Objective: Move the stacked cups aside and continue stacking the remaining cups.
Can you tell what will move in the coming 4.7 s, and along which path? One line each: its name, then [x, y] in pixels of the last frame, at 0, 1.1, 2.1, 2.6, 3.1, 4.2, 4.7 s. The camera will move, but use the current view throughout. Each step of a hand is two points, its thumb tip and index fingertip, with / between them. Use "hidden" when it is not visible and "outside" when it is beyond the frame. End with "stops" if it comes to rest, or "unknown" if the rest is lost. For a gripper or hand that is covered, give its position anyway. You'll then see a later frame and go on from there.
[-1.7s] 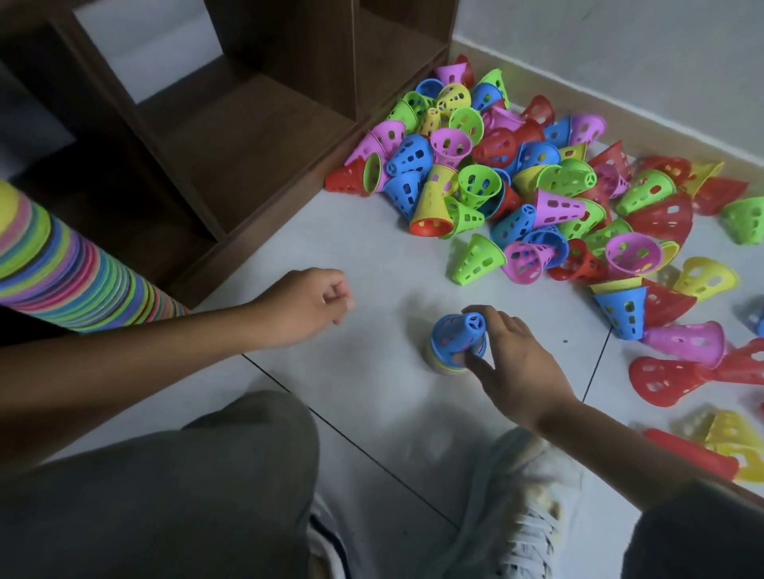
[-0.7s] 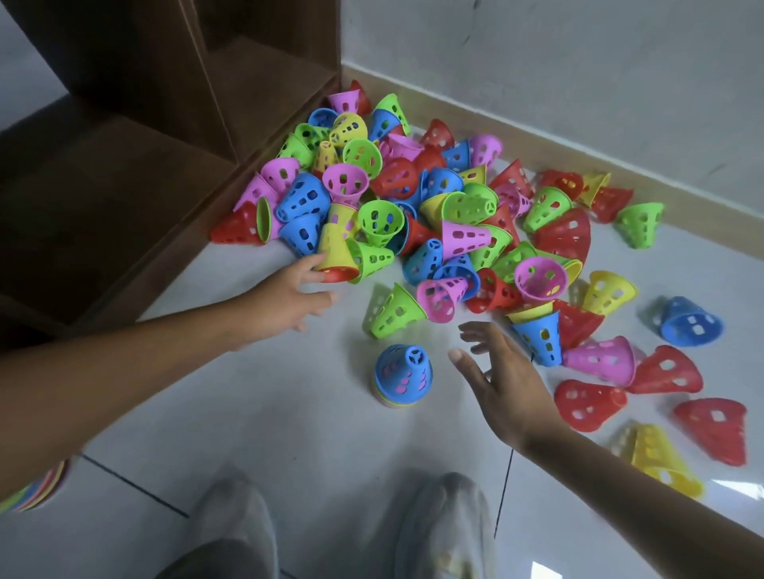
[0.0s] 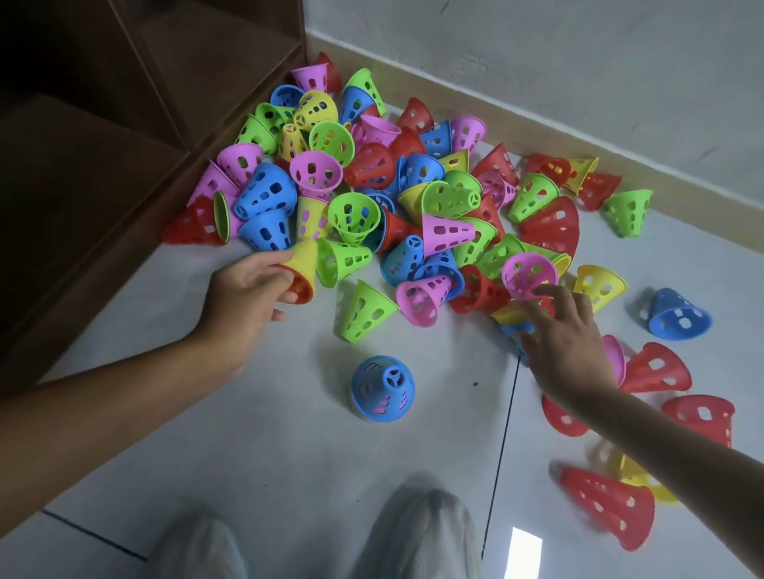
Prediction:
yellow cup nested over a red cup: [298, 270] [374, 323] [386, 388] [371, 409] hidden hidden hidden
blue cup nested over a yellow cup: [514, 325] [494, 339] [447, 349] [389, 376] [384, 385] stops
blue perforated cone cup: [267, 230] [267, 230] [267, 230] [267, 230] [267, 230] [280, 243] [309, 253]
left hand: [287, 274]/[293, 253] [338, 362]/[340, 316] [352, 390]/[368, 359] [320, 363]/[337, 347] [255, 270]/[270, 245] [270, 229]/[270, 222] [284, 244]/[284, 239]
right hand: [525, 339]/[523, 305] [532, 342]/[516, 343] [477, 363]/[447, 359] [427, 368]/[408, 372] [423, 365]/[415, 367] [401, 250]/[390, 228] [418, 227]/[409, 223]

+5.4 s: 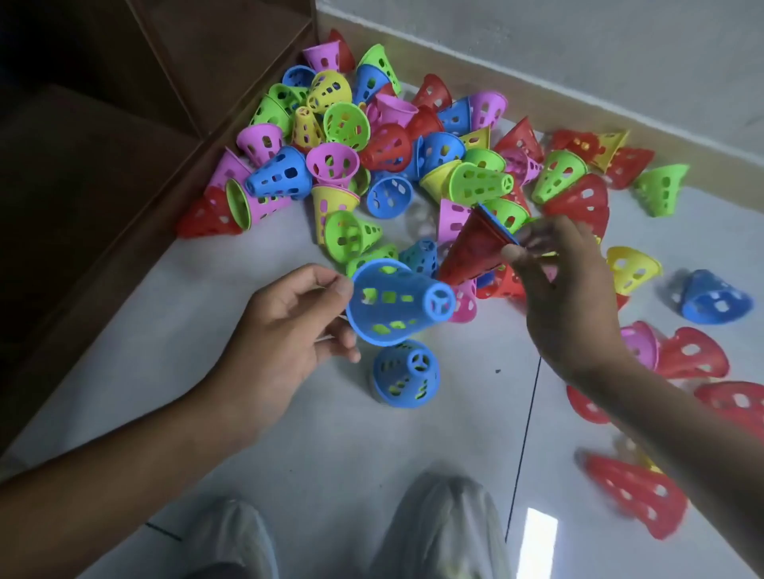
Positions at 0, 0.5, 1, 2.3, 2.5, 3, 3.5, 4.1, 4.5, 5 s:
blue perforated cone cup: [396, 302] [414, 314] [416, 379] hidden hidden hidden hidden hidden hidden hidden
red cup nested over a blue cup: [475, 247] [542, 304] [544, 340] [424, 391] stops
green perforated cone cup: [388, 299] [388, 299] [388, 299] [388, 299] [388, 299] [413, 323] [352, 351] [350, 314] [370, 323] [426, 359]
blue perforated cone cup: [419, 257] [419, 257] [419, 257] [419, 257] [419, 257] [419, 257] [419, 257] [419, 257] [413, 269] [460, 238]
left hand: [351, 286]/[353, 300] [364, 301]/[363, 313] [378, 352]/[382, 368] [397, 351]/[392, 369] [392, 347]/[391, 351] [404, 342]/[410, 336] [359, 346]/[352, 346] [338, 317]/[337, 300] [357, 333]/[341, 313] [427, 384]/[397, 342]
right hand: [507, 245]/[516, 244] [596, 301]/[590, 310] [590, 349]/[580, 361] [475, 399]/[467, 404] [503, 399]/[497, 401] [529, 369]/[525, 362] [470, 299]/[468, 280] [432, 268]/[431, 229] [426, 265]/[429, 244] [491, 241]/[510, 222]

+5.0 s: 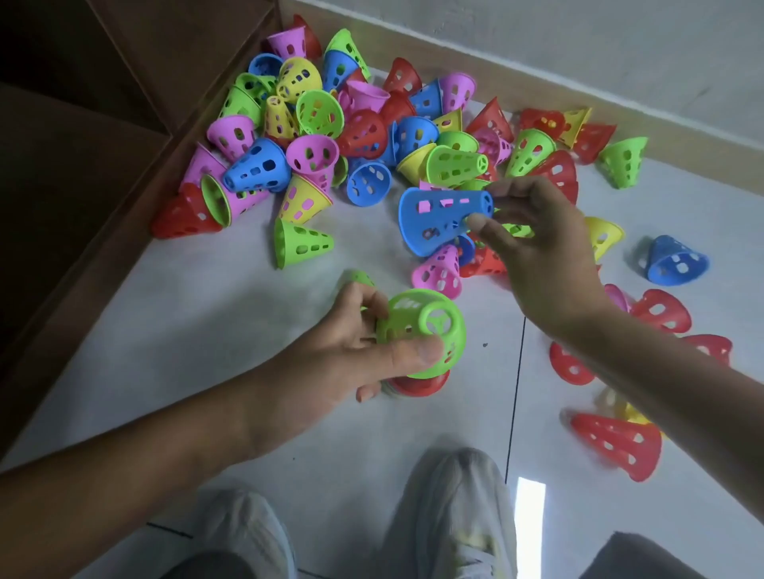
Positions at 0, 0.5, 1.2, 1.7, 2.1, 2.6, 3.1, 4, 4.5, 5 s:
green perforated cone cup: [421, 333] [432, 364] hidden hidden hidden hidden hidden hidden hidden hidden
green perforated cone cup: [358, 281] [358, 281] [358, 281] [358, 281] [368, 305] [370, 331] [412, 307] [429, 357] [412, 378] hidden
blue perforated cone cup: [442, 218] [483, 275] [425, 352] [418, 367] [418, 367] [418, 367] [418, 367] [418, 367] hidden hidden
pink perforated cone cup: [438, 273] [438, 273] [438, 273] [438, 273] [438, 273] [457, 278] [478, 299] [538, 294] [445, 343] [439, 382]
left hand: [427, 352]/[392, 319] [442, 387]/[411, 328] [372, 363]/[377, 315] [364, 362]/[367, 293] [363, 348]/[359, 284] [360, 292]/[340, 307] [370, 275]/[371, 333] [401, 341]/[392, 371] [393, 400]/[394, 311] [432, 419]/[437, 337]
right hand: [473, 217]/[489, 198] [541, 274]/[549, 255] [461, 350]/[466, 315] [475, 316]/[461, 310] [454, 323]/[447, 291] [478, 325]/[469, 288] [490, 321]/[493, 313] [565, 317]/[528, 331] [482, 341]/[451, 379] [482, 368]/[469, 397]

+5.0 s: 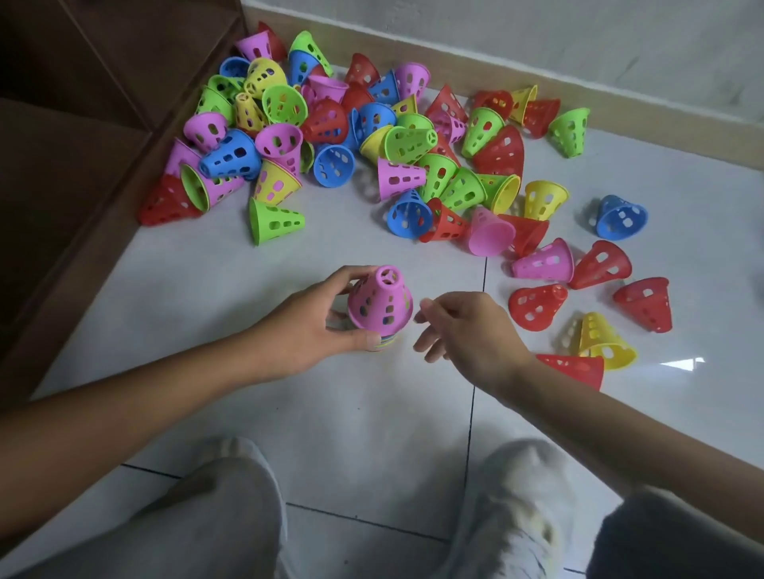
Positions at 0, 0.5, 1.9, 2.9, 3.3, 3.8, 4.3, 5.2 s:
pink perforated cone cup: [381, 302] [412, 311] [515, 355] [515, 355] [515, 355] hidden hidden hidden
red perforated cone cup: [536, 306] [536, 306] [555, 307] [512, 258] [529, 322] [487, 350] hidden hidden
red perforated cone cup: [574, 370] [574, 370] [572, 394] [584, 363] [598, 346] [545, 336] [486, 355] [472, 356]
left hand: [384, 343]/[385, 275] [417, 342]/[408, 289] [553, 311]/[575, 294] [507, 234]/[512, 217] [538, 315]/[545, 256] [484, 367]/[501, 303] [434, 287]/[445, 260] [454, 268]/[460, 240]
right hand: [428, 300]/[420, 328] [545, 300]/[533, 308] [599, 387]/[600, 386] [623, 386]/[615, 364] [626, 370]/[615, 335] [597, 351]/[574, 320] [539, 356]/[530, 354] [588, 360]/[613, 328]

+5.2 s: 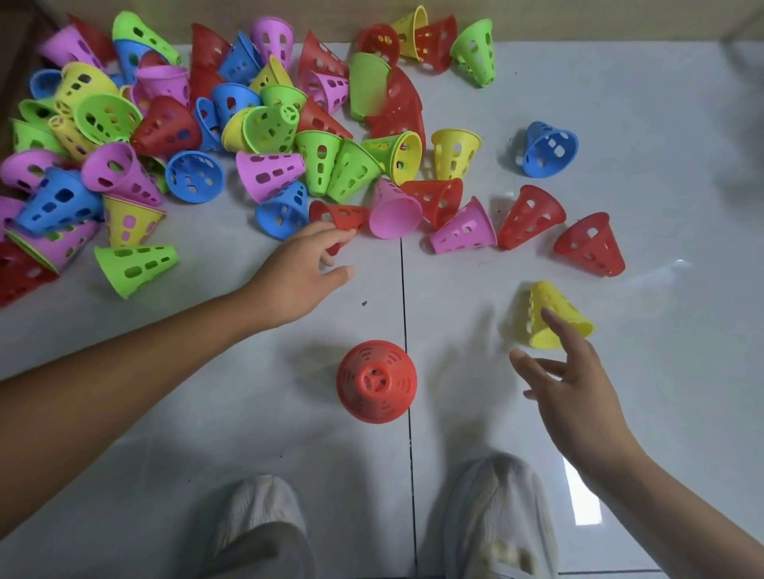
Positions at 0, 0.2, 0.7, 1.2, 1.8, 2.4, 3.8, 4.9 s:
red perforated cone cup: [338, 221] [351, 229] [371, 275] [378, 393] [378, 390] [349, 416] hidden hidden
yellow perforated cone cup: [556, 316] [556, 316] [533, 310] [509, 330] [478, 323] [384, 377] [387, 382] [387, 382]
pink perforated cone cup: [394, 210] [394, 210] [394, 210] [394, 210] [394, 210] [394, 210] [369, 213] [367, 398]
pink perforated cone cup: [464, 228] [464, 228] [464, 228] [464, 228] [464, 228] [464, 228] [457, 234] [432, 68]
left hand: [352, 268]/[354, 231] [346, 259]/[357, 238] [336, 288]/[320, 264] [346, 438]/[367, 316] [362, 421]/[377, 345] [321, 372]/[327, 332] [363, 261]/[368, 198] [362, 159]/[356, 368]
right hand: [516, 347]/[542, 300] [521, 340]/[547, 300] [543, 339]/[538, 313] [543, 352]/[549, 322] [492, 430]/[492, 309] [394, 425]/[401, 350] [455, 262]/[456, 227] outside

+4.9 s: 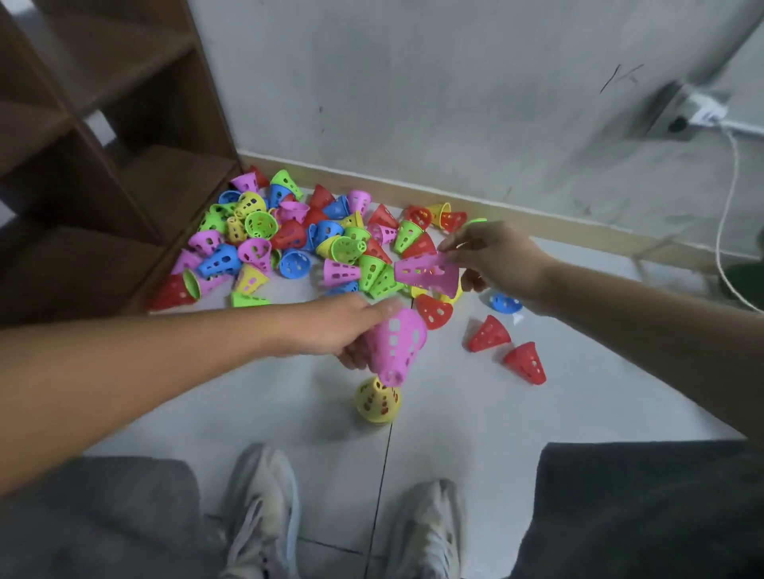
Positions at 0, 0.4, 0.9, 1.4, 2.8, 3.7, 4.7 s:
pink perforated cone cup: [395, 344] [357, 428] [381, 411] [373, 416] hidden hidden hidden
pink perforated cone cup: [429, 272] [440, 314] [424, 349] [417, 353] [376, 402] stops
blue perforated cone cup: [343, 288] [343, 288] [343, 288] [343, 288] [343, 288] [345, 295] [352, 313]
left hand: [403, 298]/[385, 357] [333, 370]/[362, 415] [366, 387]/[380, 408] [364, 396]/[370, 403] [369, 301]/[361, 308] [366, 295]/[351, 284] [346, 285]/[354, 282]
right hand: [448, 260]/[446, 260] [467, 305]/[465, 298] [457, 346]/[456, 339] [444, 363]/[441, 358] [421, 331]/[419, 333] [425, 316]/[432, 300] [442, 299]/[437, 298]

